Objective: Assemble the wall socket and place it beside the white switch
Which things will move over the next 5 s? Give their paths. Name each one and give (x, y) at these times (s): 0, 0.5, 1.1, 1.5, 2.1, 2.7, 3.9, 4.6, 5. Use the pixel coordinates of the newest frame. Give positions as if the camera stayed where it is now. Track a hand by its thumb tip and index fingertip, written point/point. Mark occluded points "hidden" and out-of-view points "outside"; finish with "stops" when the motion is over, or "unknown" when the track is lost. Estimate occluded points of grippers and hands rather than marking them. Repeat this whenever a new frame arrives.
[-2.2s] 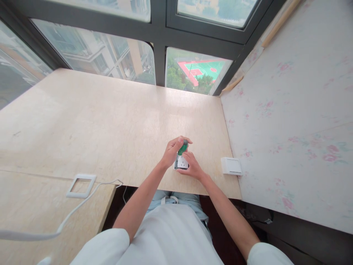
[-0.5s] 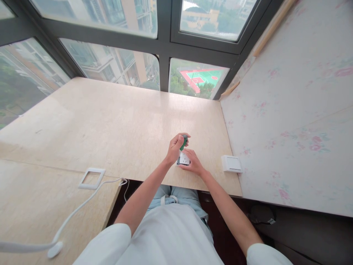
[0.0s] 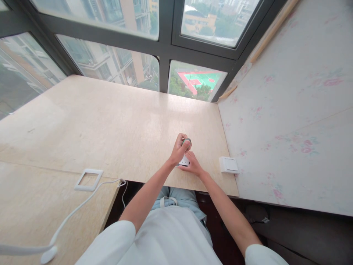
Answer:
green-handled screwdriver: (186, 145) (183, 146) (182, 145) (185, 145) (185, 144) (181, 144) (177, 145) (184, 147) (183, 153)
left hand: (189, 140)/(187, 141) (179, 134)/(189, 144) (181, 135)/(187, 140) (184, 139)/(190, 140) (187, 134)/(192, 141) (184, 134)/(185, 141) (178, 134)/(178, 141) (185, 139)/(187, 141) (191, 144)/(186, 154)

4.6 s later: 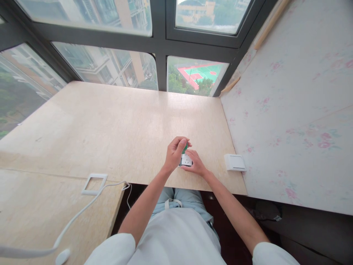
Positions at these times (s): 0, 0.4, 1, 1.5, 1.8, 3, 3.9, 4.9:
green-handled screwdriver: (185, 149) (185, 154) (178, 145) (174, 153) (170, 153) (166, 151) (167, 149) (162, 150)
left hand: (185, 140)/(188, 141) (192, 145)/(188, 155) (184, 135)/(180, 141) (175, 156)/(178, 155) (175, 153)/(174, 154) (171, 162)/(175, 165) (170, 159)/(172, 154) (159, 157)/(161, 152)

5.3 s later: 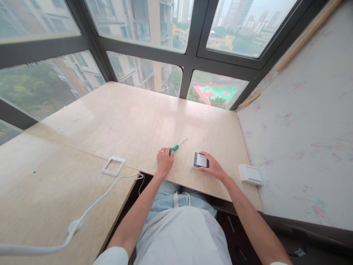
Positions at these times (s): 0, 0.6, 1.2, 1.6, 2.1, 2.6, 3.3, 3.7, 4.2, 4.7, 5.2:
white square socket cover frame: (113, 166) (113, 166) (114, 168) (120, 165) (150, 149) (201, 158) stops
left hand: (172, 152)/(172, 149) (169, 156)/(168, 150) (171, 158)/(169, 152) (171, 156)/(170, 153) (170, 159)/(171, 151) (195, 166)/(191, 151) (201, 168)/(198, 150) (201, 169)/(198, 150) stops
right hand: (198, 168)/(200, 153) (188, 158)/(187, 146) (126, 171)/(106, 163) (127, 169)/(113, 155) (155, 159)/(152, 133) (202, 168)/(208, 143) (204, 169)/(211, 149) (204, 170)/(210, 151) (204, 171)/(209, 152) (203, 170)/(207, 151) (203, 170)/(205, 152)

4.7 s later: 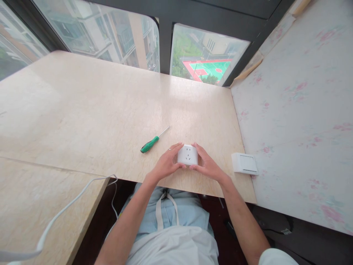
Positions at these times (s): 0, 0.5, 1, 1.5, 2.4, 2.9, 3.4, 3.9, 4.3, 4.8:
right hand: (189, 167)/(193, 143) (189, 167)/(191, 143) (189, 166)/(194, 141) (191, 166)/(196, 144) (192, 166)/(195, 145) (192, 167)/(196, 146) (199, 165)/(198, 152) (196, 163)/(195, 153) (197, 163)/(195, 154) (192, 169)/(198, 151)

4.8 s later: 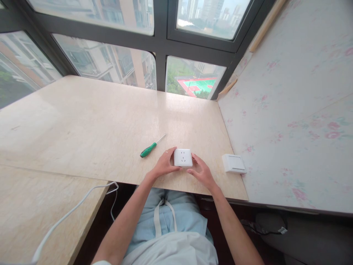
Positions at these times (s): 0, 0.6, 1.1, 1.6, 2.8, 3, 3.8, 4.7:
green-handled screwdriver: (153, 146) (153, 146) (153, 146) (153, 146) (151, 148) (158, 146) (216, 142) (219, 146)
white wall socket: (183, 158) (201, 151) (217, 159) stops
white square socket cover frame: (183, 158) (201, 151) (218, 159) stops
left hand: (181, 169)/(177, 148) (199, 162)/(194, 141) (214, 170)/(210, 147) (213, 171)/(211, 148) (160, 167)/(162, 163) stops
right hand: (188, 170)/(192, 154) (211, 180)/(213, 171) (215, 180)/(213, 175) (213, 181)/(210, 176) (140, 153)/(149, 149) (152, 150)/(155, 145) (211, 138)/(215, 138) (227, 148)/(223, 145)

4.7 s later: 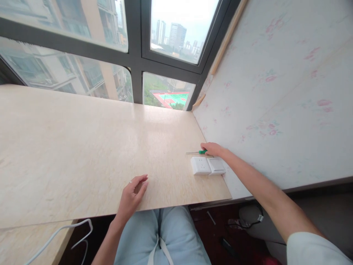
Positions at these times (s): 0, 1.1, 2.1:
left hand: (147, 183)/(148, 177) (147, 183)/(148, 178) (139, 191)/(147, 189)
right hand: (207, 154)/(204, 151) (210, 155)/(205, 154) (176, 171)/(180, 185)

